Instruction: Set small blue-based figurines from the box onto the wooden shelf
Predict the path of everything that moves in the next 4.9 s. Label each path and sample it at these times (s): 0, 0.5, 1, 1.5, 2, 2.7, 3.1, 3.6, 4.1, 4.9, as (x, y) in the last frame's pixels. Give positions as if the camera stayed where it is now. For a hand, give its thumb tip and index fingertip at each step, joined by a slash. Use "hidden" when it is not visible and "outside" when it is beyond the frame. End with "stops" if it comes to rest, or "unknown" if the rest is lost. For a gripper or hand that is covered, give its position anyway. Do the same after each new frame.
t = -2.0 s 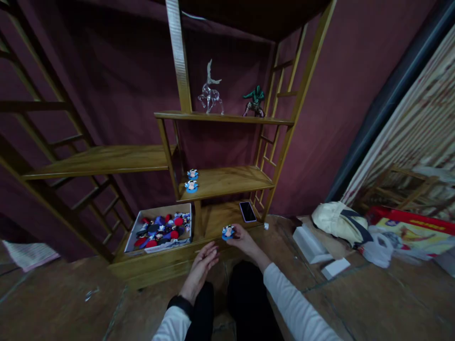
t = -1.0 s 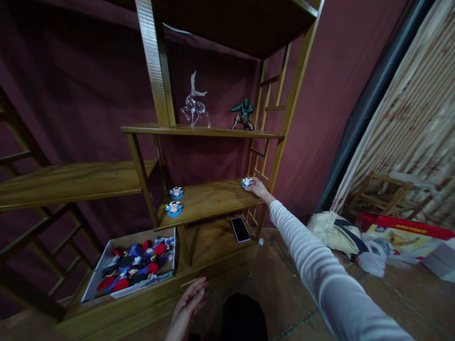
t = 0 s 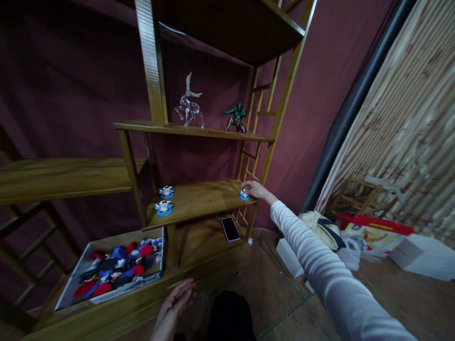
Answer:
left hand: (190, 291)/(193, 281) (191, 290)/(194, 280) (192, 291)/(195, 280) (192, 291)/(195, 281) (192, 289)/(195, 281) (159, 297)/(158, 291) (100, 288)/(96, 285) (60, 302)/(52, 299) (58, 299)/(50, 296) (67, 293)/(61, 289)
right hand: (244, 194)/(241, 188) (248, 197)/(243, 193) (248, 197)/(244, 194) (248, 196)/(243, 194) (246, 195)/(242, 189) (180, 278)/(175, 278) (147, 270)/(139, 269) (142, 253)/(137, 250) (126, 253)/(126, 253) (124, 253)/(127, 255)

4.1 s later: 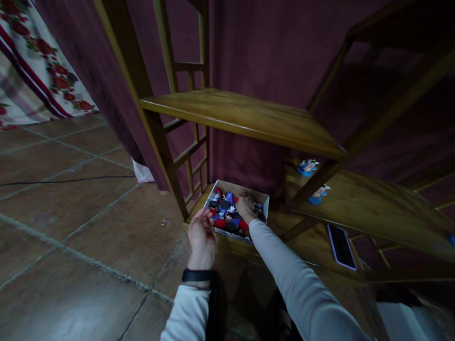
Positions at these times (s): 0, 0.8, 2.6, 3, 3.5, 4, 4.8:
small figurine with purple-blue base: hidden hidden hidden (271, 253) (289, 260) (276, 246) (270, 241)
left hand: (208, 216)/(204, 210) (212, 214)/(209, 209) (243, 228)/(246, 219) (262, 240)/(264, 236) (271, 251)/(273, 247) (265, 247)/(262, 245) (269, 245)/(267, 247)

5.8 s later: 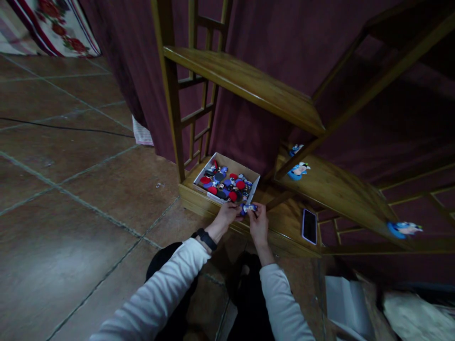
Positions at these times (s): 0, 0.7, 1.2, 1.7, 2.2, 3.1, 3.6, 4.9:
small figurine with purple-blue base: (248, 208) (245, 211) (246, 213) (246, 212) (246, 214) (247, 227) (248, 233) (246, 238)
left hand: (247, 206)/(243, 211) (242, 209)/(238, 210) (243, 212)/(242, 212) (244, 212)/(242, 212) (245, 215)/(243, 213) (247, 229)/(247, 223) (248, 237)/(247, 232) (244, 237)/(246, 238)
right hand: (250, 210)/(253, 205) (247, 213)/(249, 207) (248, 216)/(248, 209) (248, 215)/(248, 207) (247, 216)/(247, 208) (254, 233)/(250, 227) (250, 238)/(246, 234) (250, 244)/(248, 238)

